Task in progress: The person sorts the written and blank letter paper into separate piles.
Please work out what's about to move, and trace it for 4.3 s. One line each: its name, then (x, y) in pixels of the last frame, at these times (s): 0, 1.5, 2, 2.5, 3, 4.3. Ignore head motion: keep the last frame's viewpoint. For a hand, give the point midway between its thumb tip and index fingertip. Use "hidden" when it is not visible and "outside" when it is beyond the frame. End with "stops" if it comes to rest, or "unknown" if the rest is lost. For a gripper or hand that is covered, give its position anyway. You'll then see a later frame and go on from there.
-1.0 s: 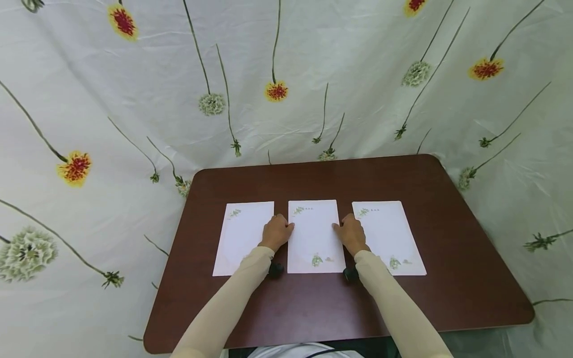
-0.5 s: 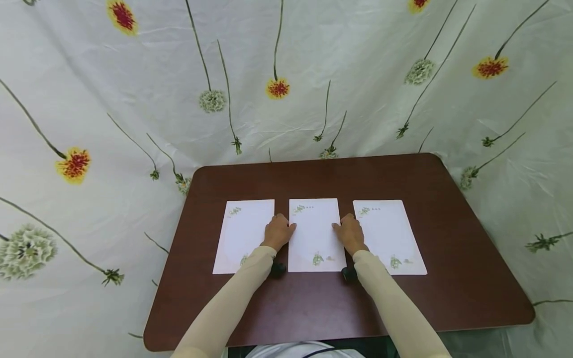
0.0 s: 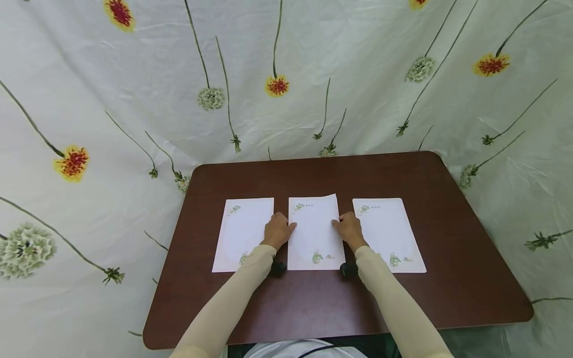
written floral letter paper: (315, 233) (331, 223) (368, 226) (388, 232) stops
left hand: (280, 225) (292, 217) (324, 218) (345, 225) stops
right hand: (325, 221) (342, 208) (380, 212) (400, 218) stops

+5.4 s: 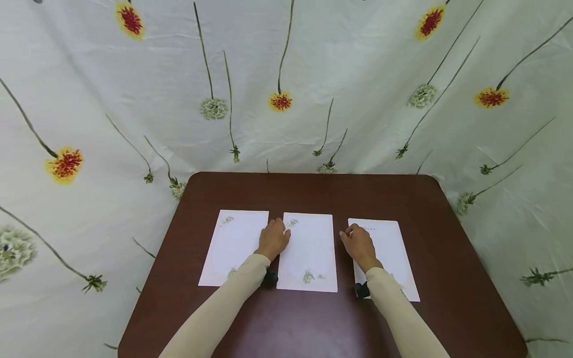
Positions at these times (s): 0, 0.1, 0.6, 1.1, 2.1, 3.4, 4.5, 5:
blank floral letter paper: (308, 251) (308, 251) (308, 251) (308, 251) (306, 252) (306, 255) (304, 247) (286, 243)
left hand: (276, 231) (272, 232) (270, 236) (272, 239) (273, 238) (273, 238) (270, 230) (251, 227)
right hand: (333, 233) (328, 234) (320, 239) (320, 239) (317, 241) (319, 243) (318, 239) (300, 233)

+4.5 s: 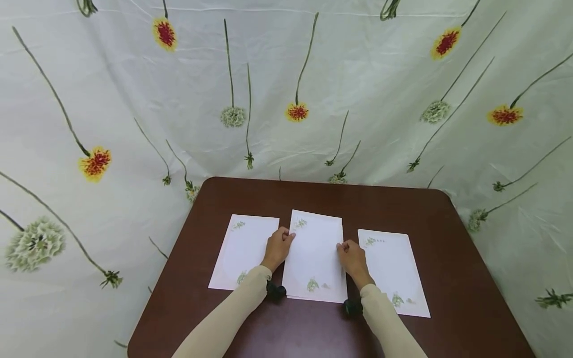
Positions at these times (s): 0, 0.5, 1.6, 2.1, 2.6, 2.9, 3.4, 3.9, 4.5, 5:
blank floral letter paper: (315, 255) (297, 249) (251, 251) (248, 252) stops
left hand: (282, 235) (263, 232) (218, 238) (214, 240) (214, 241) (214, 240) (214, 241) (213, 240) (213, 240) (221, 236)
right hand: (329, 247) (312, 240) (267, 242) (262, 245) (262, 246) (262, 247) (262, 247) (261, 247) (267, 243) (295, 237)

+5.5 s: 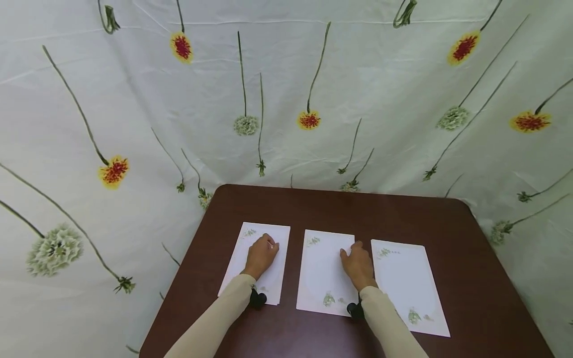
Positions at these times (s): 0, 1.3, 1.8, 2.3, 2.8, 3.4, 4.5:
blank floral letter paper: (326, 271) (326, 271) (330, 271) (329, 269) (330, 265) (322, 259) (268, 256)
left hand: (265, 244) (295, 255) (295, 255) (294, 251) (295, 249) (287, 245) (235, 241)
right hand: (337, 250) (342, 257) (340, 258) (341, 257) (341, 257) (338, 256) (286, 250)

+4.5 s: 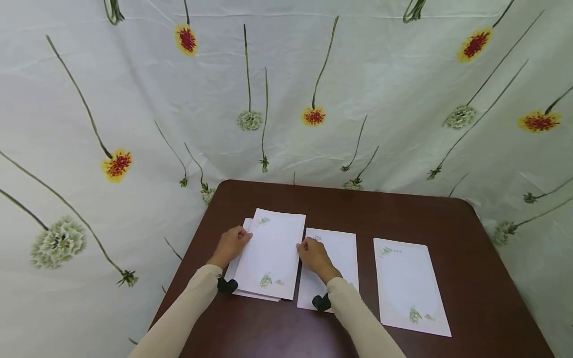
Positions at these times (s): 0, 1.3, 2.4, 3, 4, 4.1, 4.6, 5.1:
blank floral letter paper: (271, 253) (260, 259) stops
left hand: (238, 237) (225, 245) (225, 245) (225, 245) (279, 240) (285, 242) (294, 250) (296, 253)
right hand: (289, 247) (275, 253) (274, 254) (274, 254) (334, 243) (339, 246) (345, 256) (344, 258)

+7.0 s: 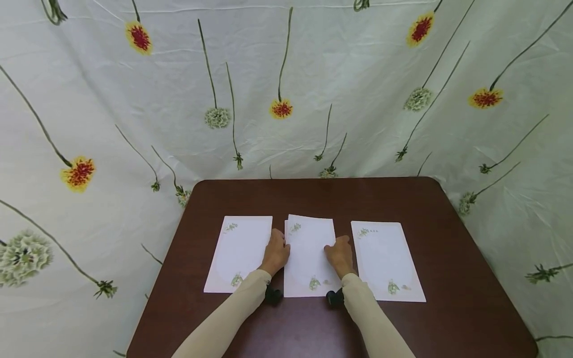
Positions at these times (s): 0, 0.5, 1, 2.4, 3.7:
blank floral letter paper: (311, 256) (313, 254) (310, 251) (243, 250) (240, 255)
left hand: (275, 241) (278, 239) (274, 237) (208, 237) (206, 244)
right hand: (323, 244) (324, 243) (325, 241) (259, 236) (257, 239)

